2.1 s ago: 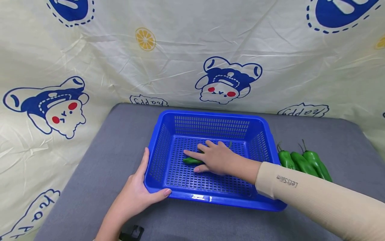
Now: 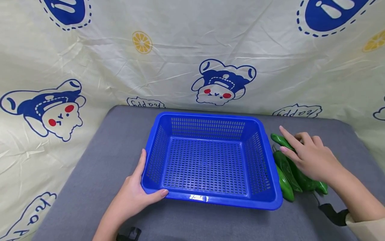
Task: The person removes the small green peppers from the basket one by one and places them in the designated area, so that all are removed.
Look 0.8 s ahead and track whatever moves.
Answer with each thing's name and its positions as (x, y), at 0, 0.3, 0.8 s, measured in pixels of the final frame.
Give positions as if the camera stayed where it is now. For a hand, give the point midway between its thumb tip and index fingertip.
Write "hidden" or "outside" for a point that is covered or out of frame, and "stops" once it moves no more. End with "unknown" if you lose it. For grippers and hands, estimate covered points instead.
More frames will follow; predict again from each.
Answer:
small green pepper: (290, 146) (286, 153) (286, 158)
right hand: (285, 136) (279, 142) (279, 145)

